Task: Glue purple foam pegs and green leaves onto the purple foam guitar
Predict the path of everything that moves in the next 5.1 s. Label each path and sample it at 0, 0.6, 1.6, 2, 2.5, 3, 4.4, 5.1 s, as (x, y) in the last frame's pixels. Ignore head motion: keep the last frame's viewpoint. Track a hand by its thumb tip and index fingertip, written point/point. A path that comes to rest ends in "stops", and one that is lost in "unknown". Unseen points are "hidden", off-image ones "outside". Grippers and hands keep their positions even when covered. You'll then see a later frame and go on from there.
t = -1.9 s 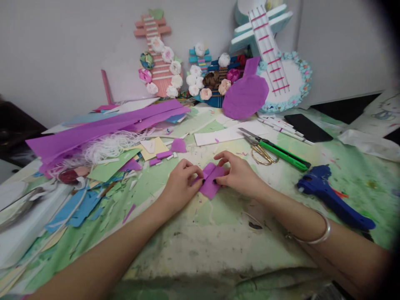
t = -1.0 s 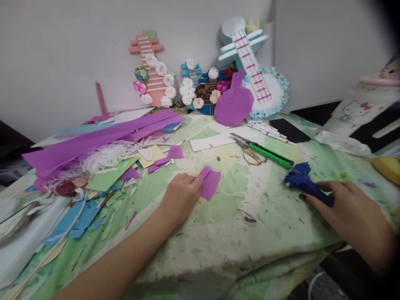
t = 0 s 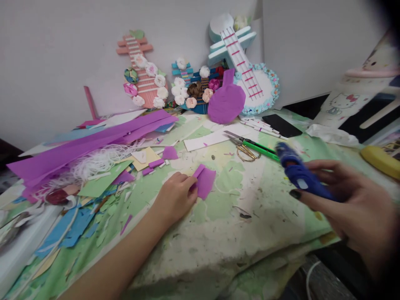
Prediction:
blue hot glue gun: (301, 174) (228, 175) (222, 180) (222, 181) (223, 183) (293, 182) (321, 174) (321, 174)
left hand: (193, 187)/(196, 186) (193, 186)/(195, 185) (193, 188)/(195, 184) (194, 190)/(195, 184) (195, 191)/(195, 183) (195, 191)/(196, 183) (194, 186)/(197, 183) (194, 183)/(199, 177)
right hand: (284, 191)/(286, 174) (227, 184)/(229, 194) (222, 189)/(229, 199) (221, 190)/(230, 201) (222, 192)/(229, 204) (281, 193)/(278, 192) (219, 212)/(204, 192) (219, 210)/(204, 192)

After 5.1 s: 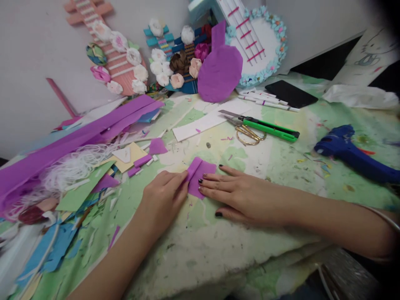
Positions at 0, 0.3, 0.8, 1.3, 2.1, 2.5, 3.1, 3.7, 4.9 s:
small purple paper-wrapped peg piece: (199, 176) (199, 176) (200, 177) (198, 176) (200, 175) (200, 175) (198, 177) (195, 182) (211, 193)
left hand: (186, 182)/(192, 173) (189, 182)/(191, 179) (185, 187)/(194, 182) (183, 177)/(190, 169) (191, 181)/(193, 175) (188, 182)/(195, 179) (185, 178)/(188, 159) (186, 181)/(193, 172) (197, 190)/(204, 184)

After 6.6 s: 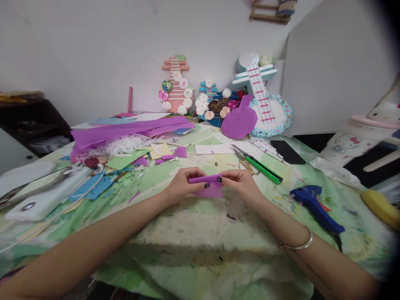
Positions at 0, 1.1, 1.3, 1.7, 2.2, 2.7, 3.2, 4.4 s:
small purple paper-wrapped peg piece: (208, 185) (208, 182) (205, 185) (206, 183) (200, 179) (198, 173) (199, 177) (197, 184)
gold-handled scissors: (244, 162) (244, 162) (244, 162) (244, 162) (240, 159) (228, 162) (216, 176) (218, 178)
left hand: (209, 185)/(206, 182) (202, 172)/(201, 172) (200, 169)/(202, 168) (206, 183)/(206, 180) (201, 173)/(202, 173) (199, 169)/(200, 170) (200, 173)/(202, 171) (198, 175)/(201, 176)
right hand: (219, 180)/(217, 180) (220, 176)/(217, 178) (217, 179)/(216, 182) (239, 164)/(236, 166) (244, 166)/(246, 166) (222, 169)/(224, 162) (213, 193)/(211, 179) (215, 192)/(210, 181)

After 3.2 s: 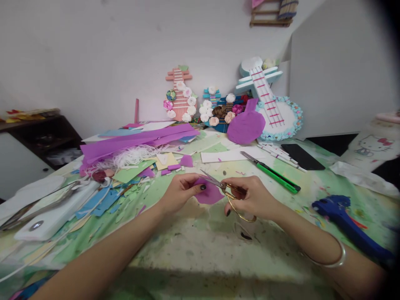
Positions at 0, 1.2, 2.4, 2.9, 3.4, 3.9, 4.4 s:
small purple paper-wrapped peg piece: (208, 191) (206, 198) (204, 178) (204, 179) (203, 179) (204, 180) (204, 182)
left hand: (208, 187)/(211, 184) (207, 189)/(209, 189) (202, 178)/(200, 173) (201, 180)/(196, 174) (201, 181)/(197, 175) stops
right hand: (224, 207)/(220, 191) (226, 207)/(219, 194) (223, 201)/(228, 193) stops

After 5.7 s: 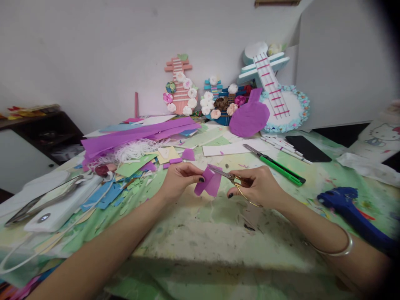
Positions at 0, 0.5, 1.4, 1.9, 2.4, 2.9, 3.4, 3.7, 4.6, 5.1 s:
small purple paper-wrapped peg piece: (209, 181) (209, 187) (208, 177) (218, 186) (231, 170) (217, 183) (200, 159) (195, 157) (197, 163) (198, 164)
gold-handled scissors: (233, 178) (234, 180) (240, 176) (232, 178) (241, 175) (232, 182) (238, 177) (233, 184) (232, 187) (231, 187)
left hand: (206, 179)/(202, 174) (206, 180)/(203, 176) (205, 175)/(203, 169) (215, 182)/(208, 178) (209, 170)/(211, 189) (216, 187)/(219, 180) (200, 168)/(199, 162) (197, 166)/(193, 160) (202, 171)/(195, 158) (205, 175)/(199, 162)
right hand: (227, 193)/(227, 181) (228, 196)/(227, 182) (231, 190)/(233, 182) (225, 185)/(224, 187) (233, 179)/(230, 180) (235, 185)/(226, 181) (228, 181)/(229, 181) (224, 190)/(227, 190) (223, 196)/(224, 199) (222, 197)/(223, 199)

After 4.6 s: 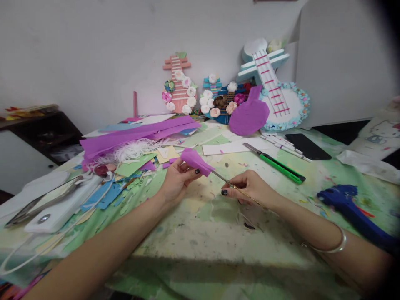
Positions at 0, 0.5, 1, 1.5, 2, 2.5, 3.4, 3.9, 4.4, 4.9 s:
small purple paper-wrapped peg piece: (196, 162) (198, 163) (198, 163) (200, 162) (201, 164) (202, 168) (206, 170) (207, 170) (208, 171) (210, 177)
gold-handled scissors: (232, 185) (231, 186) (230, 187) (230, 187) (229, 188) (229, 189) (228, 190) stops
left hand: (201, 170)/(195, 157) (204, 174)/(199, 161) (205, 175)/(200, 161) (205, 175)/(200, 162) (206, 177)/(201, 163) (208, 180)/(202, 168) (210, 184)/(205, 172) (211, 184)/(206, 172) (211, 185)/(207, 172) (209, 184)/(208, 168)
right hand: (223, 195)/(224, 197) (221, 195)/(223, 197) (221, 196)/(224, 198) (220, 197)/(225, 199) (219, 197)/(225, 200) (219, 197)/(226, 201) (218, 199)/(224, 202) (218, 198)/(227, 202) (215, 200)/(230, 199) (216, 201)/(234, 201)

